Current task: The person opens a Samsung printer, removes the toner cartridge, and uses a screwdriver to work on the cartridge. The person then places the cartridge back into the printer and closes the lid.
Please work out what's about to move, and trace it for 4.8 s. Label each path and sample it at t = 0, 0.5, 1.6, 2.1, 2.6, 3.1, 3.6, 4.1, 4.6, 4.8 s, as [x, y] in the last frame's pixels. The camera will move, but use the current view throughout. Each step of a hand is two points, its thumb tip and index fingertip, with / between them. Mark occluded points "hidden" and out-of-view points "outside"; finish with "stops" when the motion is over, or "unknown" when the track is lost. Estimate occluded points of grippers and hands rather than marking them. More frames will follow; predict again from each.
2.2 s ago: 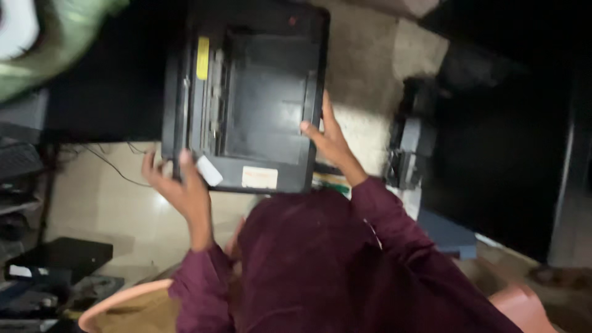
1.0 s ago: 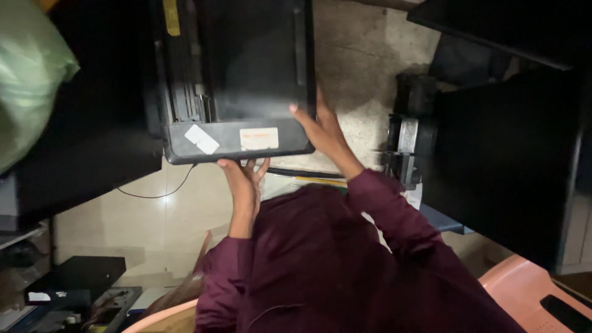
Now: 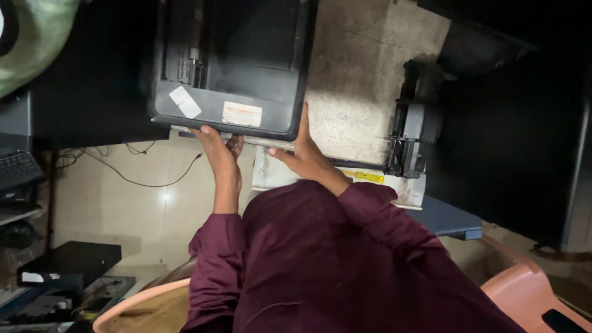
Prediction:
black Samsung printer: [233, 44] [252, 46] stops
black toner cartridge: [413, 120] [413, 120] [359, 102] [351, 105] [358, 105] [359, 100] [366, 105] [359, 105] [359, 106] [362, 109]
left hand: [204, 125]/[190, 121] [222, 136]/[205, 127] [279, 187]/[277, 180] [288, 179]/[286, 172] [328, 132]/[330, 124] [337, 129]/[337, 120] [322, 115]/[331, 124] [332, 135]/[328, 141] [344, 158]/[336, 158] [334, 162]/[334, 157]
right hand: [272, 150]/[307, 100] [334, 143]/[345, 105] [385, 142]/[394, 95] [373, 144]/[387, 89] [379, 109]/[392, 79] [372, 90]/[387, 75] [418, 99]/[387, 104] [405, 111]/[401, 112] [360, 130]/[355, 124] [334, 166]/[324, 150]

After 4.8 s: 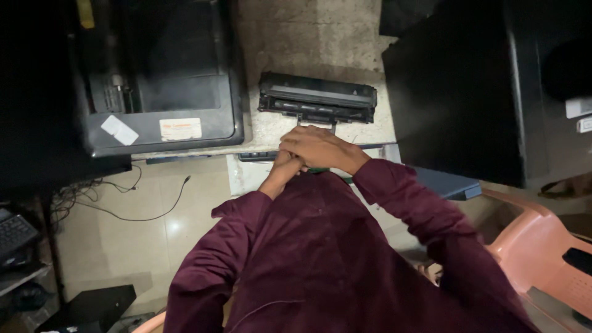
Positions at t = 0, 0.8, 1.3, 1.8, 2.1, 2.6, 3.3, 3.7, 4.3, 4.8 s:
green-handled screwdriver: [313, 170] [313, 170] [313, 170] [313, 170] [313, 170] [313, 170] [313, 170] [313, 170] [314, 171] [388, 151]
left hand: [305, 157]/[305, 153] [295, 176]/[292, 172] [292, 178]/[288, 174] [292, 176]/[289, 174] [291, 178]/[289, 176] [250, 180]/[253, 177] [276, 212]/[281, 207] [260, 213]/[261, 205] [259, 201]/[259, 198] [333, 136]/[335, 127]
right hand: [301, 161]/[287, 148] [299, 150]/[285, 144] [308, 64]/[311, 38] [339, 53]/[339, 36] [343, 61]/[351, 28] [355, 148]/[355, 148] [338, 164]/[336, 152] [325, 171]/[322, 162] [332, 175]/[335, 172] [401, 160]/[408, 162]

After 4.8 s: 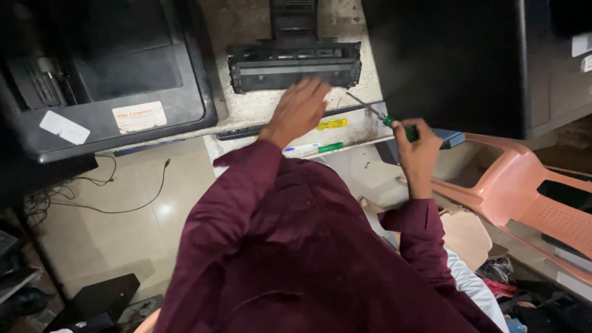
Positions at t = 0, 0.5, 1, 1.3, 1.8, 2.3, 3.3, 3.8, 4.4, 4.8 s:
black toner cartridge: [295, 66] [298, 68] [297, 74] [298, 76] [297, 77] [299, 76] [299, 81] [300, 85] [299, 78] [299, 75]
green-handled screwdriver: [381, 117] [390, 107] [389, 92] [387, 90] [387, 92] [375, 88] [377, 90] [370, 87] [372, 80] [389, 75]
left hand: [321, 105]/[322, 94] [332, 92]/[332, 56] [329, 94]/[329, 58] [323, 98]/[329, 60] [320, 98]/[332, 60] [321, 96]/[335, 58] [335, 94]/[346, 48] [335, 99]/[346, 53] [338, 92]/[348, 46] [337, 92]/[346, 43]
right hand: [395, 124]/[403, 125] [398, 113]/[407, 116] [393, 94]/[405, 98] [389, 96]/[396, 98] [394, 93]/[388, 99] [393, 108]/[394, 99] [396, 101]/[389, 102] [404, 116]/[400, 111] [392, 95]/[405, 82] [386, 84]/[404, 80]

